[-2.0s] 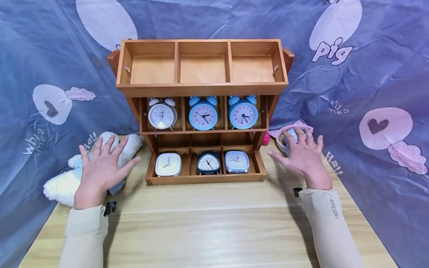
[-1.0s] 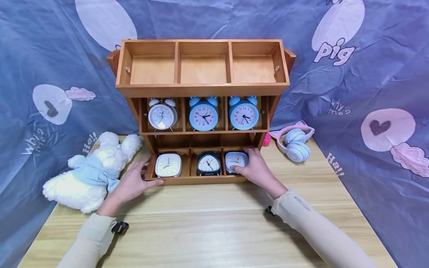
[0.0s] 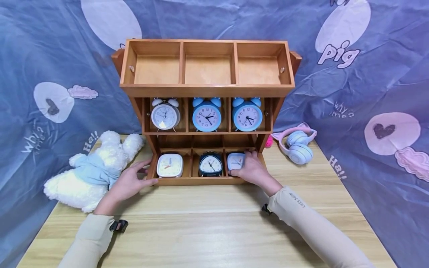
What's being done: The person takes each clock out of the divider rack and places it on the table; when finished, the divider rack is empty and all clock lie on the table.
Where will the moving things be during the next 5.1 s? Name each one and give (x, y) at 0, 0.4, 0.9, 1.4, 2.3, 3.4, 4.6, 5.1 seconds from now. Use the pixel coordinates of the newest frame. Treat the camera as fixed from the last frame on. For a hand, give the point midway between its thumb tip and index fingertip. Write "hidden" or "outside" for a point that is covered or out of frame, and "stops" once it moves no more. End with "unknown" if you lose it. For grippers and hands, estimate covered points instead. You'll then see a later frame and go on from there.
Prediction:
light blue square alarm clock: (238, 163) (238, 163) (239, 160) (234, 160) (195, 179) (167, 201) stops
right hand: (242, 162) (242, 162) (244, 159) (238, 158) (197, 178) (168, 201) (165, 202) (166, 198)

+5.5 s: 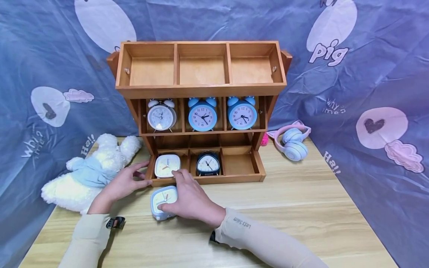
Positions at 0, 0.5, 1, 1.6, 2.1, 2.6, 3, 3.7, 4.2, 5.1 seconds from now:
right hand: (168, 189) (175, 181) (187, 170) (199, 161) (206, 162) (207, 164) stops

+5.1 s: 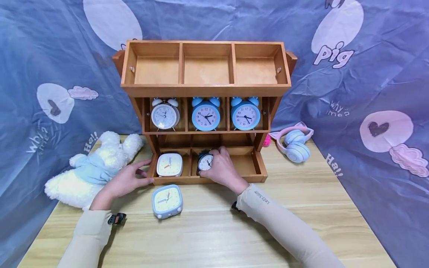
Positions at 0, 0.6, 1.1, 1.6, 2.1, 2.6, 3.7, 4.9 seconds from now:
dark green twin-bell alarm clock: (207, 162) (208, 161) (206, 160) (205, 161) (201, 170) (199, 182) (199, 200) (197, 200)
right hand: (209, 165) (209, 163) (208, 162) (206, 163) (201, 173) (198, 184) (199, 203) (196, 202)

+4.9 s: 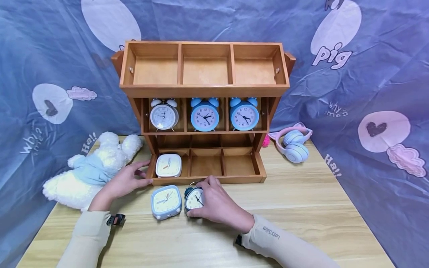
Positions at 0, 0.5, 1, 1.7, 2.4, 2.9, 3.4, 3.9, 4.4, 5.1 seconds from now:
right hand: (195, 202) (196, 201) (194, 191) (179, 177) (173, 166) (171, 161) (169, 164) (166, 165) (164, 167) (164, 168)

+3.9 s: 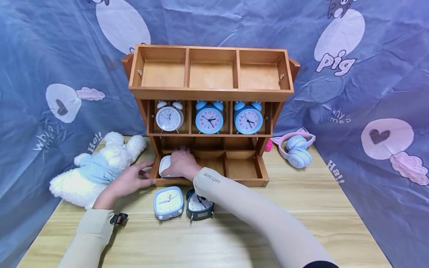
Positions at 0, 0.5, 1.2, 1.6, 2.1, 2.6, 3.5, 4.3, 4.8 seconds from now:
white square alarm clock: (168, 165) (166, 164) (166, 164) (168, 164) (168, 164) (168, 164) (175, 156) (183, 161) (192, 167)
right hand: (170, 166) (168, 167) (168, 168) (170, 167) (171, 166) (171, 166) (175, 159) (183, 163) (193, 166)

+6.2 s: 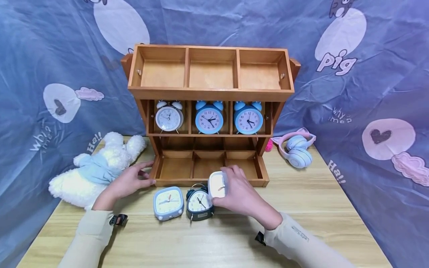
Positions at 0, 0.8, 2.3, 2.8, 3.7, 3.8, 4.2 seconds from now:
white square alarm clock: (219, 185) (227, 197) (229, 201) stops
right hand: (220, 186) (229, 197) (231, 200) (235, 188) (254, 146) (255, 144) (258, 136)

